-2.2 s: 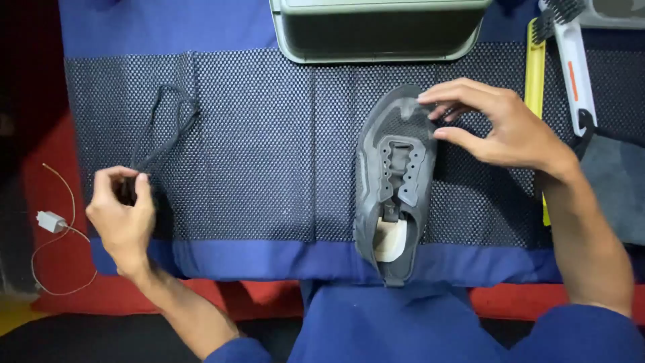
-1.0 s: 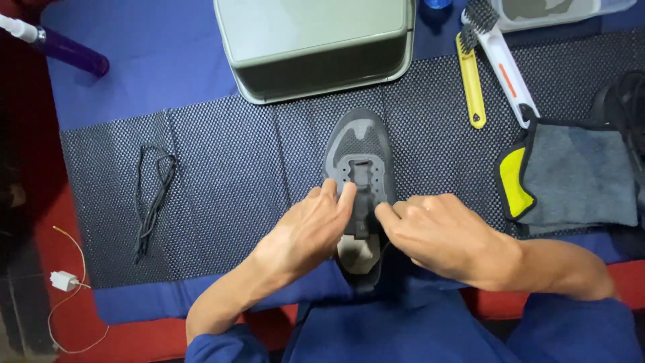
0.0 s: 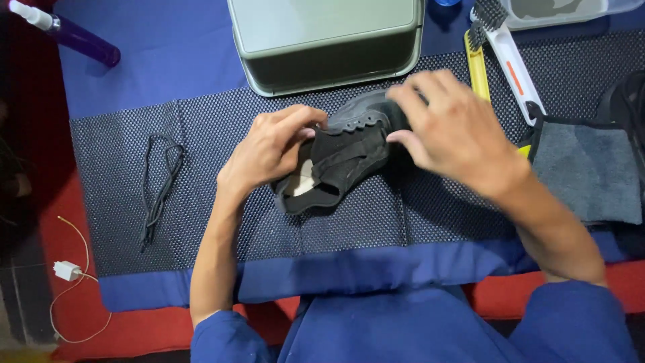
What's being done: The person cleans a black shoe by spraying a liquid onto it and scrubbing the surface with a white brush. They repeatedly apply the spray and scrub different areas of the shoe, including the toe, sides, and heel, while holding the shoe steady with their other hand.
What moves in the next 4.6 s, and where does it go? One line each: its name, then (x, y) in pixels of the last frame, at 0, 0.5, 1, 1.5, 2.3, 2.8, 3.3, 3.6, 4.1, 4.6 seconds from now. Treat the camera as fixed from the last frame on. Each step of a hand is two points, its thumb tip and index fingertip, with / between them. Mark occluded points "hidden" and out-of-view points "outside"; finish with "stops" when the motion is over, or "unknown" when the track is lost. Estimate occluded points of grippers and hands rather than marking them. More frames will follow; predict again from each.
black shoe: (345, 151) (355, 145) (355, 146) (353, 136) (348, 138) (350, 137) (348, 140) (353, 135) stops
blue spray bottle: (446, 2) (446, 2) (446, 2) (446, 2) (446, 2) (446, 2) (469, 107) (488, 193) (413, 188) (415, 198)
left hand: (309, 132)/(325, 122) (320, 129)/(320, 121) (332, 166)/(324, 134) (323, 156)/(313, 145) (320, 159)/(308, 129) (323, 146)/(318, 118) (353, 155)/(324, 174) (345, 122)/(340, 140) (337, 112)/(338, 128) (337, 113)/(333, 130)
right hand: (390, 138)/(396, 96) (392, 127)/(391, 104) (387, 139)/(384, 104) (436, 86)/(443, 54) (486, 34)/(515, 16) unknown

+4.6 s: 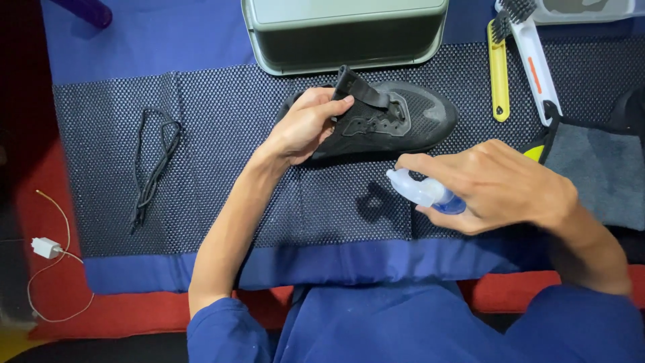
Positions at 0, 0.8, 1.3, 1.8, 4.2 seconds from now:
blue spray bottle: (431, 193) (458, 67) outside outside hidden
left hand: (354, 97)/(349, 116) (356, 128)/(342, 147) (354, 141)/(332, 143) (361, 127)/(315, 141) (357, 106)/(337, 118)

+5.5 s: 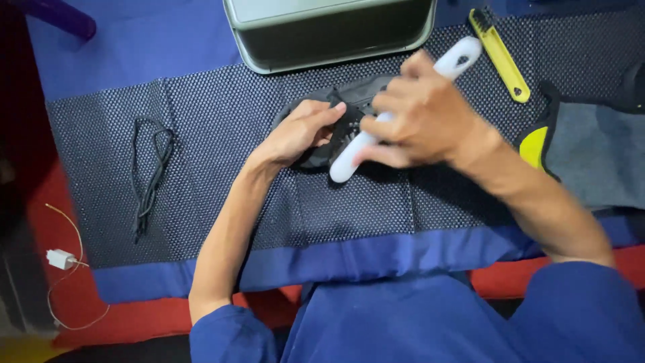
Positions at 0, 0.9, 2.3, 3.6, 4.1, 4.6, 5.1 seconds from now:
black shoe: (348, 123) (354, 126) (361, 122) (363, 122) (363, 120) (360, 123) (355, 119)
white brush: (403, 113) (452, 77) (467, 70) (472, 77) (470, 68) (461, 77) (463, 74)
left hand: (344, 106)/(320, 125) (345, 112)/(327, 134) (348, 119)/(362, 107) (350, 121)/(364, 109) (351, 120)/(365, 102) (348, 120)/(361, 104) (347, 117)/(363, 99)
right hand: (347, 156)/(386, 125) (390, 122)/(416, 96) (418, 116)/(433, 86) (428, 122)/(446, 95) (417, 108)/(441, 83) (402, 118)/(436, 88) (383, 131)/(423, 93)

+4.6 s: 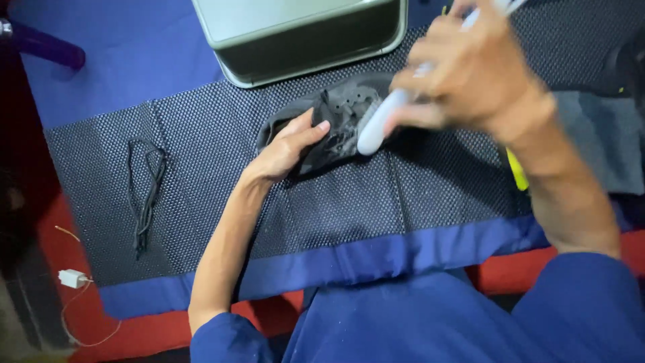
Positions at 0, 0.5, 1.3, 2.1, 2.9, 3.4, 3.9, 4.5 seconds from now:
white brush: (433, 73) (432, 70) (391, 108) (386, 101) (389, 93) (393, 98) (402, 98) (431, 76)
left hand: (328, 124)/(341, 106) (326, 121)/(343, 102) (326, 120)/(342, 101) (311, 104)/(320, 149) (300, 99)/(310, 142) (302, 102)/(319, 140) (313, 106)/(341, 132) (343, 126)/(357, 131)
right hand: (380, 118)/(411, 86) (361, 133)/(396, 92) (335, 163)/(360, 121) (329, 160)/(353, 119) (341, 149)/(358, 111) (344, 153)/(361, 113) (351, 151)/(371, 114) (364, 136)/(393, 94)

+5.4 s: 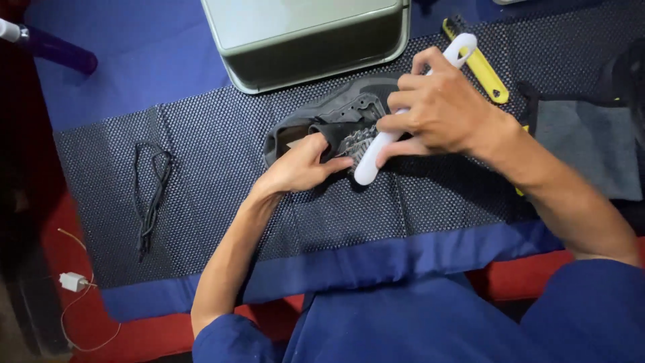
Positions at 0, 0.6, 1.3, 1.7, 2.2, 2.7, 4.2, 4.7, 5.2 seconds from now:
black shoe: (345, 127) (342, 138) (346, 142) (345, 139) (349, 139) (349, 139) (346, 141) (342, 140) (341, 139)
white brush: (413, 108) (439, 93) (425, 128) (447, 103) (450, 103) (457, 89) (458, 102) (435, 120) (450, 132)
left hand: (351, 161)/(350, 142) (357, 188)/(358, 133) (359, 196)/(369, 145) (355, 183)/(362, 134) (352, 192)/(363, 141) (355, 191)/(367, 141) (353, 194)/(363, 139) (344, 191)/(355, 135) (341, 189)/(355, 136)
right hand: (371, 159)/(395, 128) (391, 142)/(407, 107) (383, 176)/(401, 143) (397, 152)/(414, 119) (403, 146)/(414, 117) (408, 128)/(424, 104) (403, 143)/(422, 117) (387, 146)/(405, 126) (403, 143)/(428, 129)

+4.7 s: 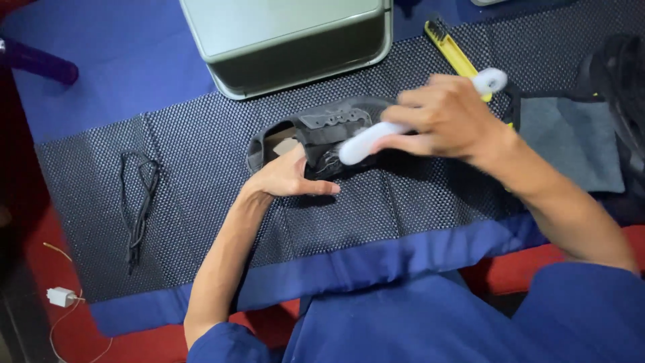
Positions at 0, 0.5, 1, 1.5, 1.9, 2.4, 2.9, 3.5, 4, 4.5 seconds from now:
white brush: (421, 116) (437, 128) (426, 137) (423, 140) (420, 143) (411, 144) (392, 144) (374, 140) (387, 140) (406, 141)
right hand: (375, 144)/(393, 123) (391, 140)/(415, 126) (378, 150)/(405, 135) (372, 152)/(397, 135) (375, 154)/(399, 139) (366, 155)/(387, 141) (346, 155)/(367, 140) (328, 154)/(353, 137) (342, 153)/(365, 137) (360, 155)/(382, 139)

